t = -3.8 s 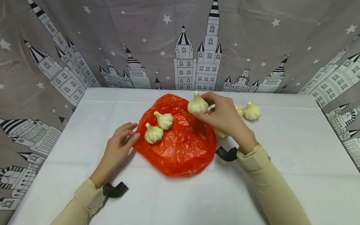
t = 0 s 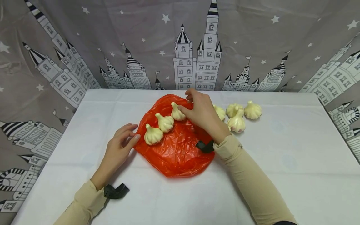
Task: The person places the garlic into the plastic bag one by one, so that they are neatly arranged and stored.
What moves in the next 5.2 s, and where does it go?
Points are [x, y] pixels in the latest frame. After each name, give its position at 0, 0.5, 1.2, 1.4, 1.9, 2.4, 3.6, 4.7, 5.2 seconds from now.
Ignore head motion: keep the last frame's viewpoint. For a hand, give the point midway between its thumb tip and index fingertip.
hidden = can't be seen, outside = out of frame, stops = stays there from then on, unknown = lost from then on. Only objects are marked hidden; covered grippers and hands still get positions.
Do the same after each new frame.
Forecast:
white garlic bulb: [253, 111] [253, 111] [253, 111] [253, 111] [253, 111] [253, 111] [252, 109] [251, 100] [232, 101]
right hand: [175, 101] [177, 103] [213, 100] [230, 99] [263, 96] [254, 104] [246, 109] [244, 100] [227, 103]

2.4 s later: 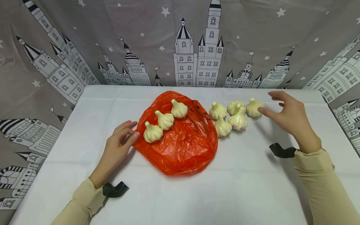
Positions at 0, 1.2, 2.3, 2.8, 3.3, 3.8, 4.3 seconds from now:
white garlic bulb: [254, 108] [255, 108] [255, 98] [235, 100] [218, 108] [197, 119] [181, 129]
right hand: [257, 102] [247, 107] [247, 98] [229, 100] [211, 107] [190, 119] [174, 128]

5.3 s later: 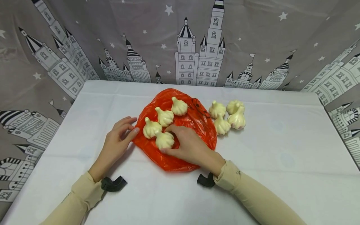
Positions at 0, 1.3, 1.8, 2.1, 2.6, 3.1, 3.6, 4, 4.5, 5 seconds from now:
right hand: [157, 142] [158, 143] [160, 147] [159, 144] [160, 144] [169, 130] [190, 122] [215, 118] [246, 117] [238, 119]

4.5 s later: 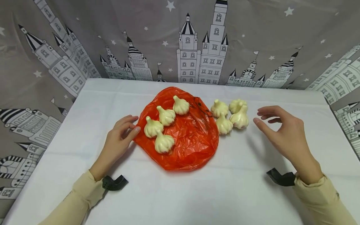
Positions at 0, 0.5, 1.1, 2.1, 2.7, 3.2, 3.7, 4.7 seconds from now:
white garlic bulb: [240, 119] [240, 119] [239, 118] [245, 115] [241, 113] [219, 112] [188, 104] [179, 123]
right hand: [249, 116] [241, 118] [234, 121] [239, 118] [235, 116] [214, 115] [183, 107] [172, 124]

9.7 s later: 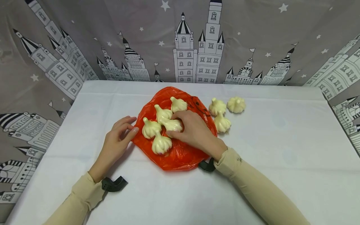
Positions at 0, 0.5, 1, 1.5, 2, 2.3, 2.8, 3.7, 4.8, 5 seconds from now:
right hand: [163, 126] [168, 130] [168, 128] [169, 129] [166, 131] [167, 132] [165, 128] [168, 127] [206, 106] [223, 100]

